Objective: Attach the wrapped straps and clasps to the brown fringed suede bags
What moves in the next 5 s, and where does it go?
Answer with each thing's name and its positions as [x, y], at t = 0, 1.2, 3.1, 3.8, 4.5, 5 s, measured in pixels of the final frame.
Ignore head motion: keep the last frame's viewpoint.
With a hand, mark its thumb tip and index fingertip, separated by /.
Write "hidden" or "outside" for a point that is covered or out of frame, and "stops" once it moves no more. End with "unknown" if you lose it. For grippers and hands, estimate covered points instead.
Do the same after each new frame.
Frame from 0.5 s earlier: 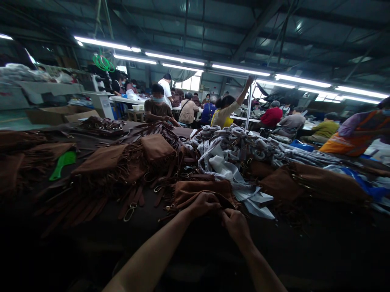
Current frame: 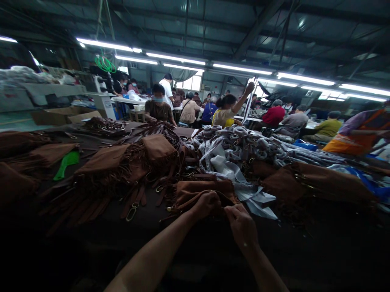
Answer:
coiled strap in white wrapping: hidden hidden [240, 137] [203, 164] [196, 174] [195, 177]
left hand: [222, 204]/[220, 205] [218, 192]/[217, 195] [239, 142]/[242, 135] [199, 167]/[201, 163] [214, 187]/[213, 185] [216, 191]/[216, 190]
right hand: [226, 210]/[224, 208] [223, 193]/[221, 195] unknown

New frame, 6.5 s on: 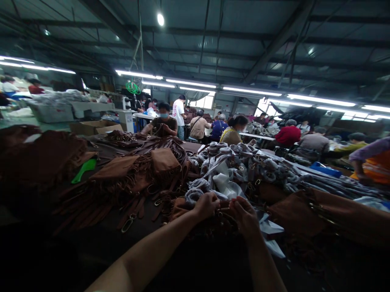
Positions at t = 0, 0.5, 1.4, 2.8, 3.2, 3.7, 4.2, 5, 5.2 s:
brown fringed suede bag: [210, 222] [213, 224] [205, 234] [205, 235] [204, 235] [195, 230] [200, 224] [206, 221] [206, 223]
coiled strap in white wrapping: [194, 196] [195, 198] [195, 201] [195, 202] [192, 197] [207, 196] [226, 251] hidden hidden
left hand: [220, 202]/[219, 205] [221, 212]/[222, 212] [221, 220]/[220, 214] [219, 220]/[215, 216] [208, 206]/[209, 199] [204, 196]/[203, 194] [202, 218]/[205, 213] [190, 220]/[191, 216] [175, 232]/[175, 224]
right hand: [236, 203]/[238, 199] [234, 202]/[235, 201] [221, 219]/[219, 218] [219, 219]/[219, 219] [220, 219]/[220, 220] [216, 224]/[218, 206] [229, 251]/[225, 235] [217, 238]/[211, 237] [179, 253]/[186, 258]

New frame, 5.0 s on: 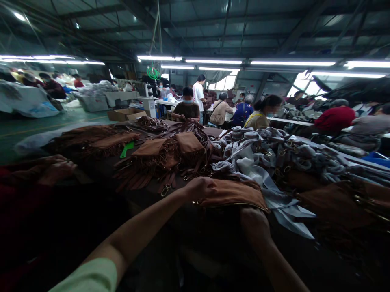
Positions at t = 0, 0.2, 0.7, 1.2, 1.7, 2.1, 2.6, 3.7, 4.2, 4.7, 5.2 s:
brown fringed suede bag: [232, 195] [232, 197] [231, 196] [227, 196] [222, 195] [220, 194] [221, 195] [227, 198] stops
short brown strap with metal clasp: hidden hidden hidden hidden hidden hidden [203, 166] [268, 243] [277, 257] [282, 248] [283, 243]
left hand: [218, 192]/[218, 189] [205, 200]/[204, 194] [198, 201]/[200, 203] [194, 194]/[196, 195] [189, 195]/[192, 194] [200, 169]/[195, 169] [211, 163]/[207, 163] [274, 242]/[265, 241] [279, 251]/[273, 252] [264, 230]/[260, 223] [265, 228]/[264, 228]
right hand: [241, 211]/[236, 209] [208, 216]/[213, 221] [218, 214]/[220, 219] [268, 229]/[269, 226] [234, 214]/[229, 197] [232, 213]/[228, 199] [231, 214]/[229, 199] [269, 248]/[263, 237] [277, 261]/[273, 251] [281, 249]/[278, 239] [282, 242]/[279, 232]

